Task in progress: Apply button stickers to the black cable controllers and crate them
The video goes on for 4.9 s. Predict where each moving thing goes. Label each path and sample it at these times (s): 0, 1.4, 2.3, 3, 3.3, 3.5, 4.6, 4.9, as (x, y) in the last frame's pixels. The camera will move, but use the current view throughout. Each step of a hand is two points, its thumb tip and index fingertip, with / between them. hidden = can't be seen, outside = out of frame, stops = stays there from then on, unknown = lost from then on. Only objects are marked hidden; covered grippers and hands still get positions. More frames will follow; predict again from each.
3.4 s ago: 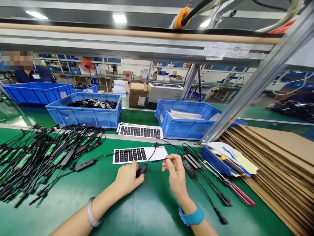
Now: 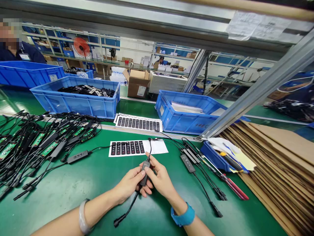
black cable controller: (144, 174) (190, 164) stops
black cable controller: (78, 157) (78, 157) (78, 157) (115, 142) (138, 163) (146, 173) stops
black button sticker: (141, 147) (141, 147) (142, 152) (155, 156) (153, 164) (150, 173) (146, 172) (147, 172)
left hand: (149, 170)/(151, 174) (137, 169)/(139, 156) (139, 170)/(140, 158) (118, 145)/(116, 142) (144, 170)/(144, 163) (152, 187)/(151, 166) (153, 191)/(152, 169) (153, 188)/(152, 168)
right hand: (145, 165)/(142, 155) (142, 149)/(143, 145) (147, 145)/(146, 148) (162, 155)/(164, 153) (160, 157)/(161, 157) (151, 162)/(155, 162) (149, 164)/(151, 164) (148, 165)/(151, 164)

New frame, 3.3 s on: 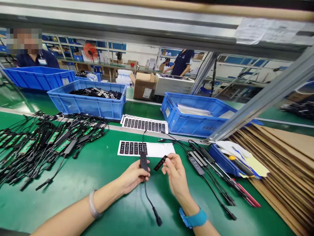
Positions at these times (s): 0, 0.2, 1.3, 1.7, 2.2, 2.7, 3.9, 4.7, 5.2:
black cable controller: (144, 163) (152, 172) (153, 173) (153, 173) (153, 175) (154, 170) hidden hidden hidden
black button sticker: (160, 163) (157, 172) (153, 171) (154, 171) (153, 173) (157, 169) hidden hidden hidden
partly used white sticker sheet: (146, 149) (146, 149) (146, 149) (146, 149) (146, 149) (146, 149) (146, 149) (152, 125) (143, 116)
left hand: (150, 170)/(150, 163) (158, 186)/(157, 166) (159, 189)/(158, 169) (159, 186)/(158, 168) (159, 187)/(159, 167) (162, 189)/(161, 176) (161, 192)/(160, 186) unknown
right hand: (166, 158)/(168, 158) (158, 162)/(161, 162) (155, 164)/(157, 164) stops

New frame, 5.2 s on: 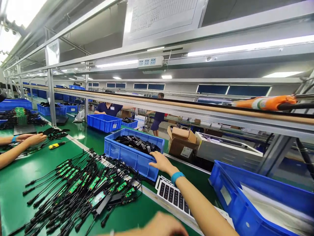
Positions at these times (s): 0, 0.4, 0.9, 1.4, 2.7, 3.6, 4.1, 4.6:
blue crate of black covers: (134, 151) (134, 147) (134, 142) (133, 140) (138, 144) (135, 145) stops
handful of black plastic covers: hidden hidden hidden (136, 152) hidden (141, 215) stops
handful of black plastic covers: hidden hidden hidden hidden hidden (142, 158) (140, 154) (138, 193)
left hand: (185, 234)/(185, 227) (136, 147)/(135, 150) (132, 156)/(135, 145) (132, 157)/(142, 146) unknown
right hand: (149, 161)/(150, 155) (147, 158)/(149, 157) (149, 170)/(147, 170) (148, 168)/(147, 169) (149, 167)/(147, 166) (144, 164)/(138, 147) (145, 156)/(145, 153) (144, 190)/(139, 185)

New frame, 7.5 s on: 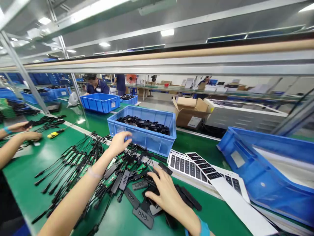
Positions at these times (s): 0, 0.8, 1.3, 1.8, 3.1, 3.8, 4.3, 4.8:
handful of black plastic covers: (157, 193) (164, 196) stops
green circuit board with cables: hidden (116, 165) (127, 184) (109, 197) outside outside outside outside
black plastic controller cover: hidden hidden hidden (129, 210) outside outside outside outside
left hand: (131, 141)/(133, 136) (119, 165)/(114, 166) (131, 187)/(131, 179) (122, 199)/(121, 179) outside outside outside outside
right hand: (148, 193)/(148, 173) (163, 181)/(158, 180) (149, 168)/(144, 169) (134, 206)/(131, 202) outside outside outside outside

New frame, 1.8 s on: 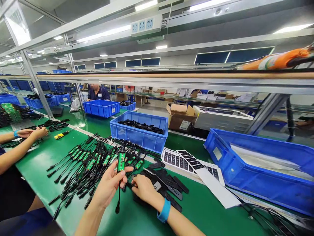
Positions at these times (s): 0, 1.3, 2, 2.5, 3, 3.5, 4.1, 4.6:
green circuit board with cables: (121, 162) (203, 227) (204, 234) (195, 230) (186, 226) stops
black plastic controller cover: (132, 186) (204, 225) (204, 233) (195, 229) (186, 225) stops
left hand: (128, 170)/(126, 161) outside outside (188, 225)/(195, 212) outside outside outside outside
right hand: (135, 189)/(132, 186) (211, 225)/(209, 227) (210, 224)/(202, 229) outside outside outside outside outside

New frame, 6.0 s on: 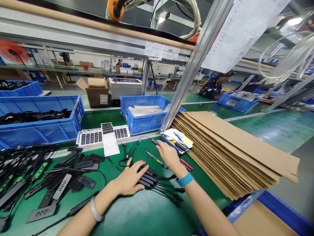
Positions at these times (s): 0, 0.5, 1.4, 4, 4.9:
partly used white sticker sheet: (109, 138) (109, 138) (109, 138) hidden (83, 156)
bunch of black cable controllers: (147, 178) (147, 176) (202, 215) hidden hidden
left hand: (144, 188)/(151, 166) (141, 188)/(147, 161) (160, 181)/(173, 183) (55, 196)/(57, 175) outside
right hand: (157, 147)/(153, 144) (152, 179)/(149, 159) (197, 192)/(177, 206) unknown

